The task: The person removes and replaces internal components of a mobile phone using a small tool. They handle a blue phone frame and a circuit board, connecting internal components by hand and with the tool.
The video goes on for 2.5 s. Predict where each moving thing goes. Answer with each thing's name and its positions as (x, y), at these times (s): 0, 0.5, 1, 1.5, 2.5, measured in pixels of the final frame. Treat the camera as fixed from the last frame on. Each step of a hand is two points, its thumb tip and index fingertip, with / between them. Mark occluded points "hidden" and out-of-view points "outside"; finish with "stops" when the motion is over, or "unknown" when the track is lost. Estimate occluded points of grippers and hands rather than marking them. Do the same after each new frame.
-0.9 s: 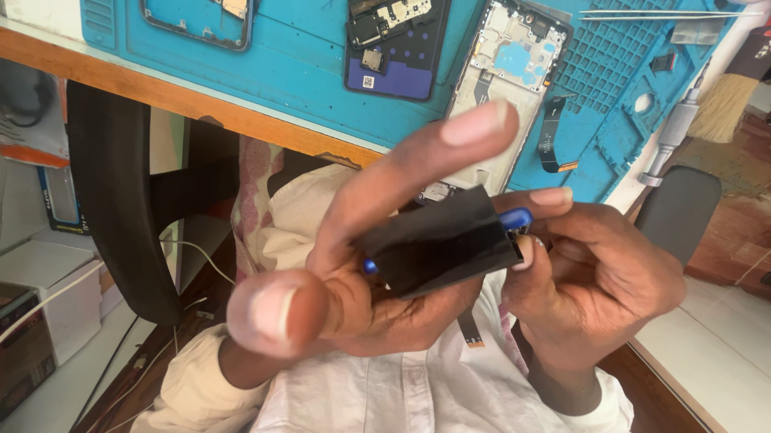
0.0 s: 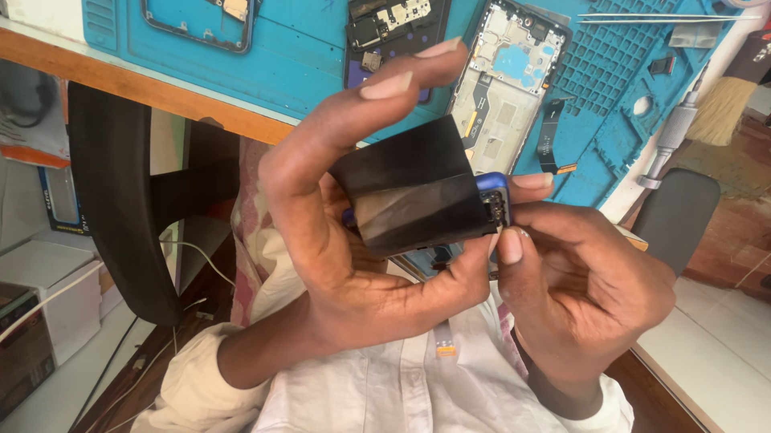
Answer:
left hand: (505, 232)/(377, 79) (508, 229)/(396, 101) (501, 212)/(425, 88) (483, 198)/(385, 45) (473, 204)/(398, 30)
right hand: (512, 220)/(519, 205) (504, 221)/(515, 203) (505, 215)/(517, 194) (505, 212)/(520, 182) (485, 226)/(492, 167)

